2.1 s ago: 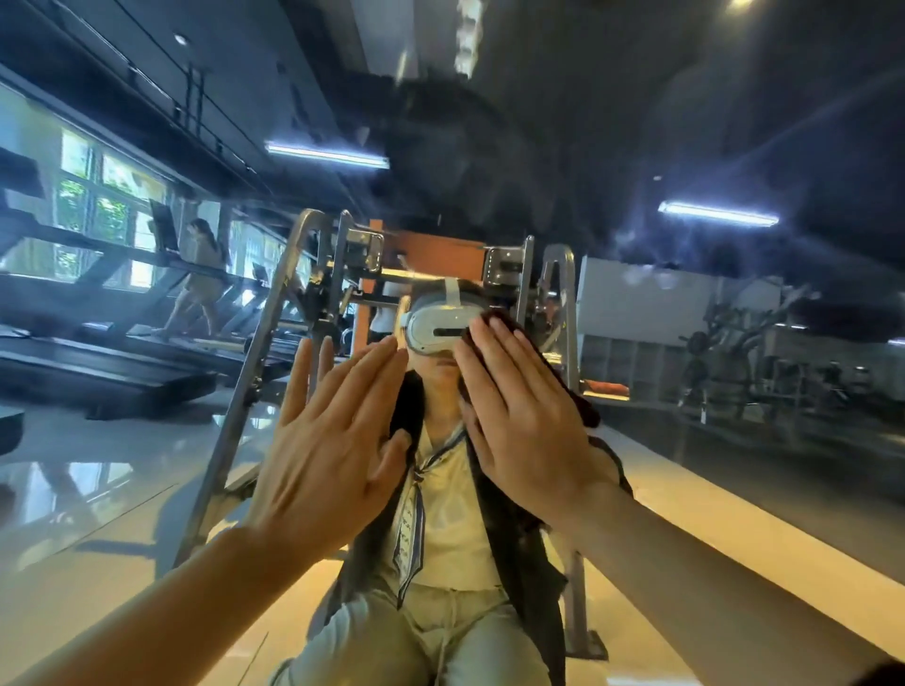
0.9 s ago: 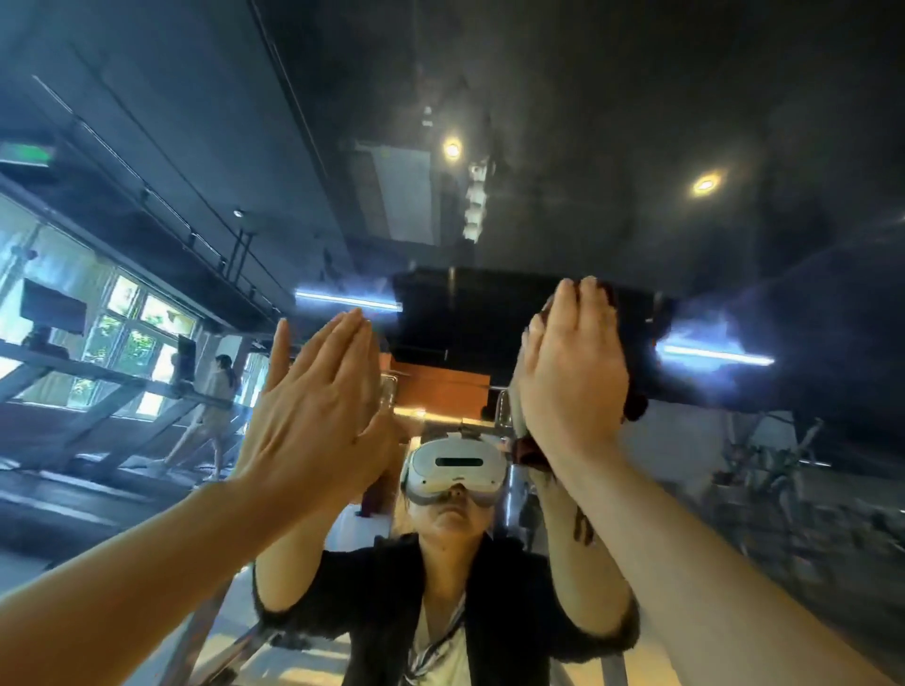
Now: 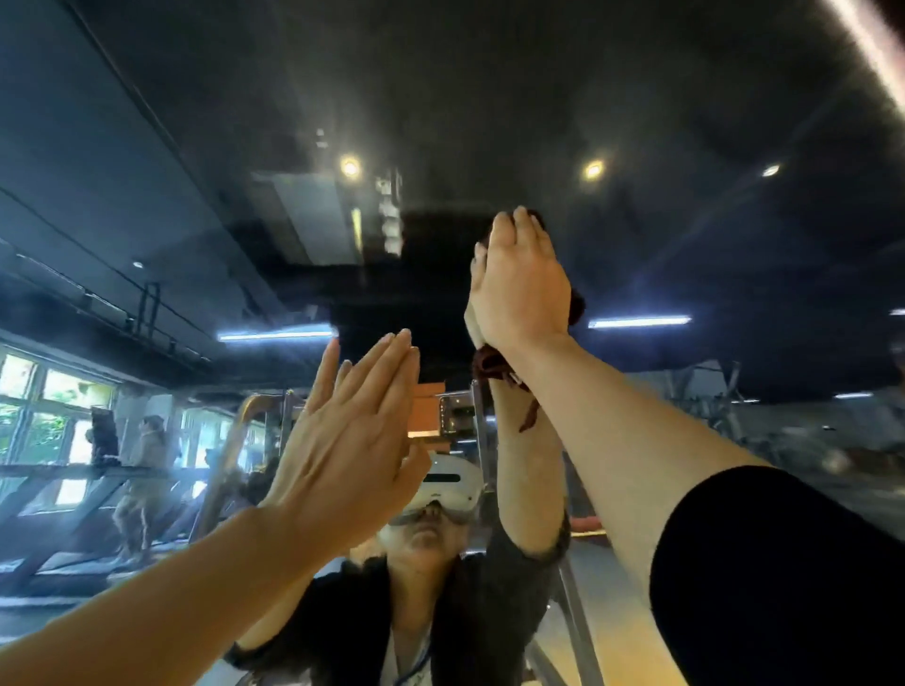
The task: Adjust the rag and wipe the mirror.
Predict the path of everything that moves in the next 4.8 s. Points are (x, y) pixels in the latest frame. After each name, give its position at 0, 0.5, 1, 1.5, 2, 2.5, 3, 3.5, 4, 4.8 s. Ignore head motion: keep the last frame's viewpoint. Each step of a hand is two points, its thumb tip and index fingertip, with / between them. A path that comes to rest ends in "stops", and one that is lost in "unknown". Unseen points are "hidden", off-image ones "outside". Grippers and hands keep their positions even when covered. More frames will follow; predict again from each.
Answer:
dark maroon rag: (534, 300) (663, 358) (693, 417) (579, 470) (607, 530) (606, 531) (639, 605) (631, 615) (585, 651) (485, 369)
left hand: (418, 435)/(404, 362) (485, 511)/(449, 417) (518, 597)/(463, 496) outside/(388, 606) outside/(375, 644) outside/(374, 651) outside/(370, 650) outside/(371, 651) outside/(373, 655) (452, 549)/(412, 463)
right hand: (491, 251)/(509, 219) (631, 303)/(657, 280) (636, 375)/(647, 331) (513, 444)/(536, 396) (536, 528)/(533, 470) (543, 513)/(540, 451) (568, 585)/(560, 519) (560, 604)/(550, 541) (521, 668)/(499, 603) (421, 348)/(431, 300)

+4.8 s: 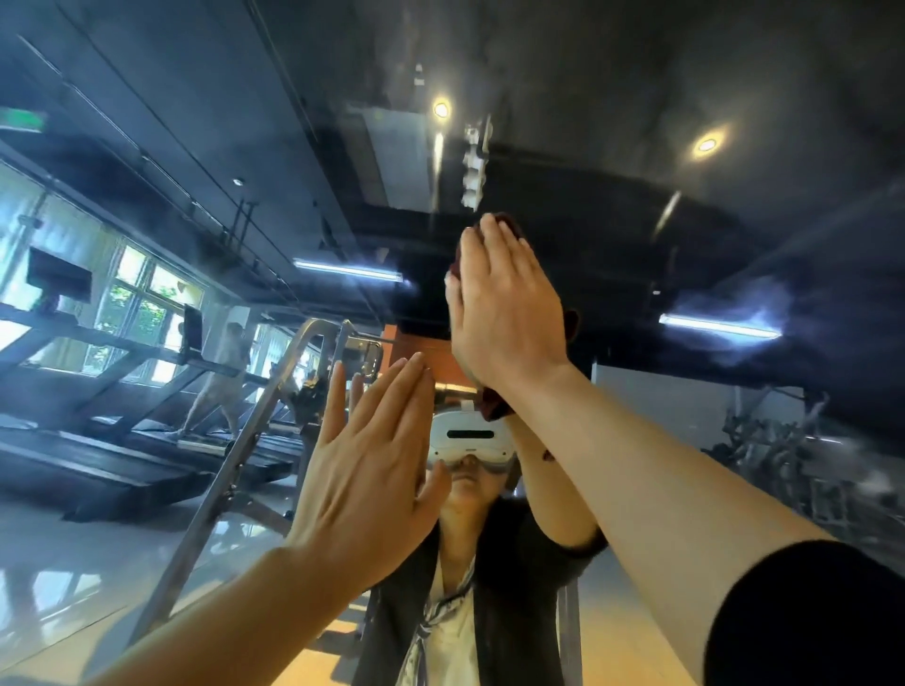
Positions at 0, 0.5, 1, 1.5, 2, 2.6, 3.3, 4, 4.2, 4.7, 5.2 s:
dark maroon rag: (515, 308) (695, 402) (871, 654) (722, 513) (716, 496) (644, 477) outside outside (276, 618) outside outside
left hand: (443, 458)/(425, 378) (511, 511)/(495, 425) (588, 608)/(568, 508) (595, 614)/(572, 511) (586, 610)/(568, 506) outside/(508, 607) outside outside (282, 643)/(257, 556) outside outside
right hand: (456, 273)/(476, 230) (651, 357)/(671, 310) (835, 591)/(867, 541) (664, 469)/(675, 417) (666, 444)/(674, 395) (593, 436)/(601, 388) outside outside outside/(564, 614) outside/(555, 612) outside/(555, 612)

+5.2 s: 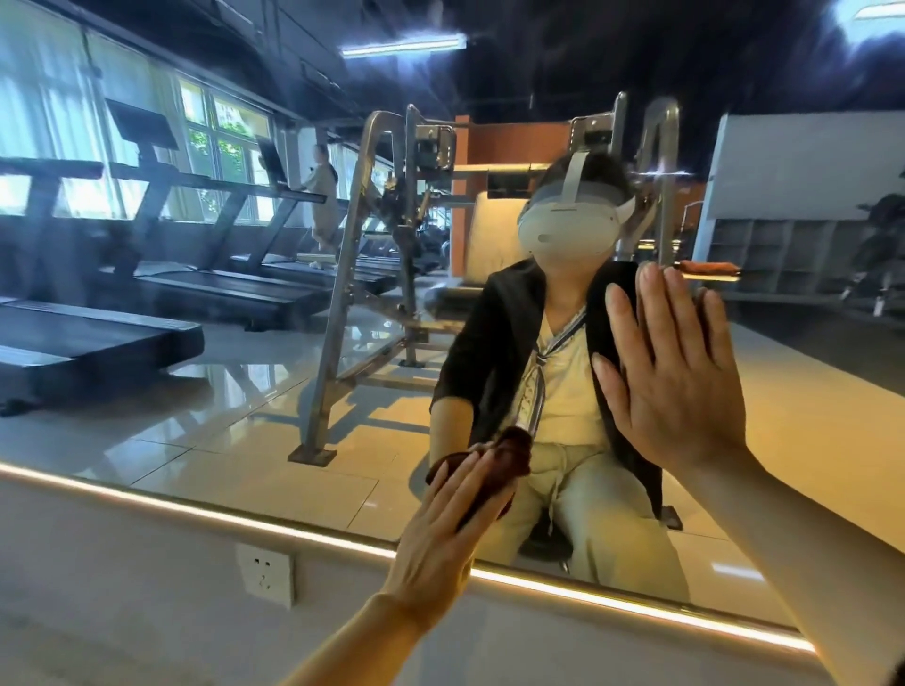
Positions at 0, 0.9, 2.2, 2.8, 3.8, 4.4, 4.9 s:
dark maroon rag: (488, 467) (295, 200) (644, 512) (686, 532) (665, 379) (647, 315) (610, 161)
left hand: (487, 518)/(522, 478) (313, 205)/(269, 159) (683, 522)/(691, 480) (727, 561)/(691, 510) (689, 381)/(654, 345) (674, 337)/(641, 291) (631, 160)/(583, 101)
right hand: (602, 348)/(626, 278) (602, 349)/(625, 281) (709, 432)/(713, 361) (714, 444)/(710, 374) outside outside outside

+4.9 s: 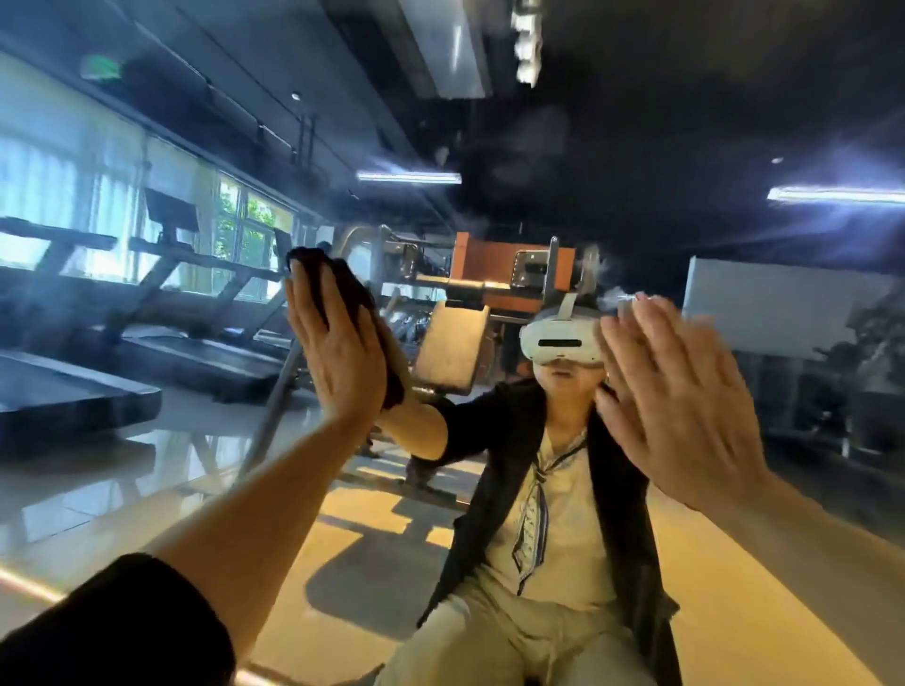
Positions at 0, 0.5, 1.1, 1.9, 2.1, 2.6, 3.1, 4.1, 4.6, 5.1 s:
dark maroon rag: (342, 311) (416, 247) (402, 201) (508, 235) (567, 248) (531, 369) (583, 361) (499, 379) (595, 618) outside
left hand: (356, 312)/(321, 271) (429, 254)/(409, 210) (411, 196)/(392, 153) (524, 240)/(510, 197) (586, 265)/(575, 223) (544, 402)/(545, 356) (593, 405)/(615, 356) (518, 405)/(503, 364) (601, 676)/(635, 622) outside
right hand: (599, 378)/(617, 310) (603, 348)/(636, 276) (595, 350)/(631, 283) (671, 399)/(688, 339) (664, 398)/(685, 339) (665, 403)/(687, 340) (669, 403)/(692, 339) (661, 481)/(692, 422) (655, 535)/(680, 471) outside

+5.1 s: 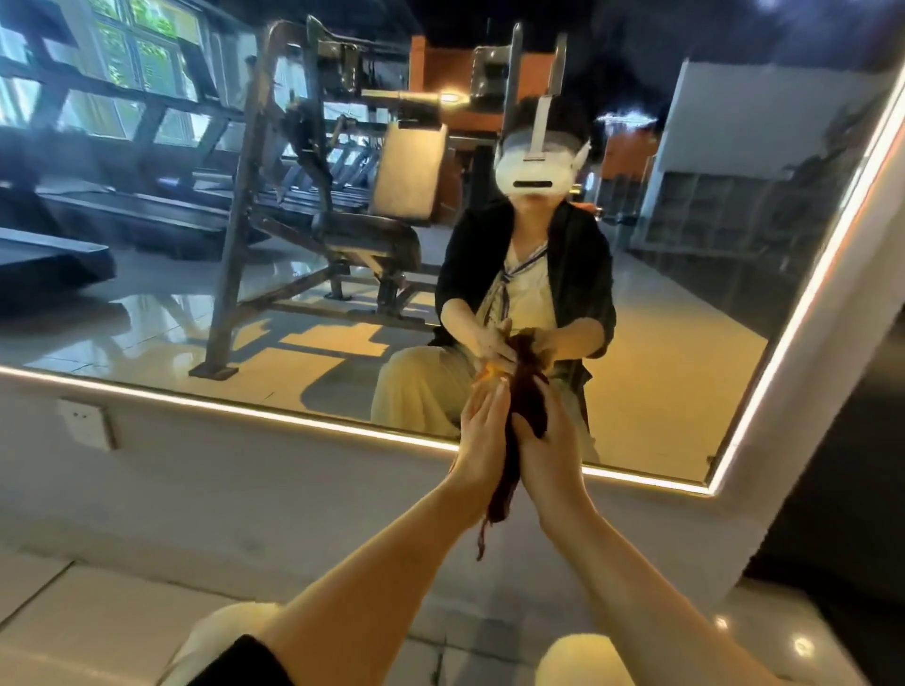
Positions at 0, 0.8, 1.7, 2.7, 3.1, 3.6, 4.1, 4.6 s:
dark maroon rag: (518, 424) (528, 426) (641, 364) (515, 423) (687, 315) (733, 222) (728, 108) (646, 19)
left hand: (510, 380)/(523, 378) (436, 448)/(436, 411) (482, 457)/(488, 397) (457, 433)/(456, 366) (481, 321)/(489, 263) (486, 227)/(504, 161) (445, 147)/(446, 79) (387, 119)/(385, 61)
right hand: (512, 409)/(524, 374) (522, 416)/(523, 401) (626, 369)/(638, 349) (528, 451)/(497, 428) (682, 298)/(699, 268) (720, 205)/(766, 173) (711, 98)/(757, 53) outside

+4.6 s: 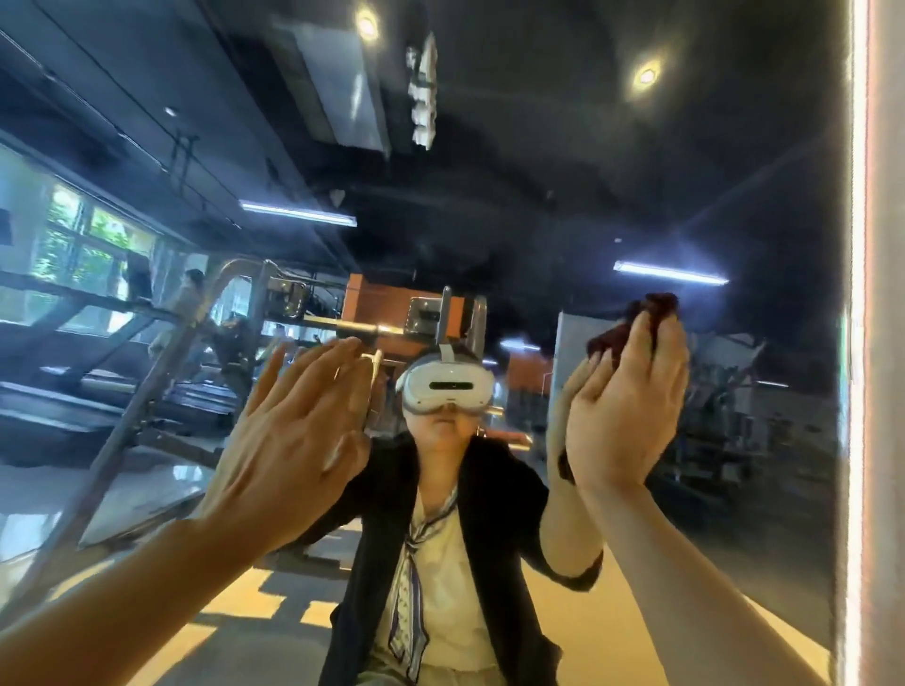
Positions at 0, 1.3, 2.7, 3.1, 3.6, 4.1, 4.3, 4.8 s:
dark maroon rag: (625, 361) (728, 268) (397, 142) (601, 137) (752, 171) (415, 55) (293, 49) (473, 29)
left hand: (364, 427)/(367, 366) (564, 357)/(565, 308) (324, 317)/(319, 270) (520, 320)/(530, 260) (614, 317)/(623, 265) (343, 205)/(331, 177) (264, 186)/(244, 143) (405, 152)/(408, 113)
right hand: (620, 348)/(648, 317) (719, 258)/(750, 216) (384, 155)/(385, 108) (591, 129)/(604, 88) (744, 164)/(775, 117) (393, 74)/(405, 34) (265, 65)/outside (459, 12)/outside

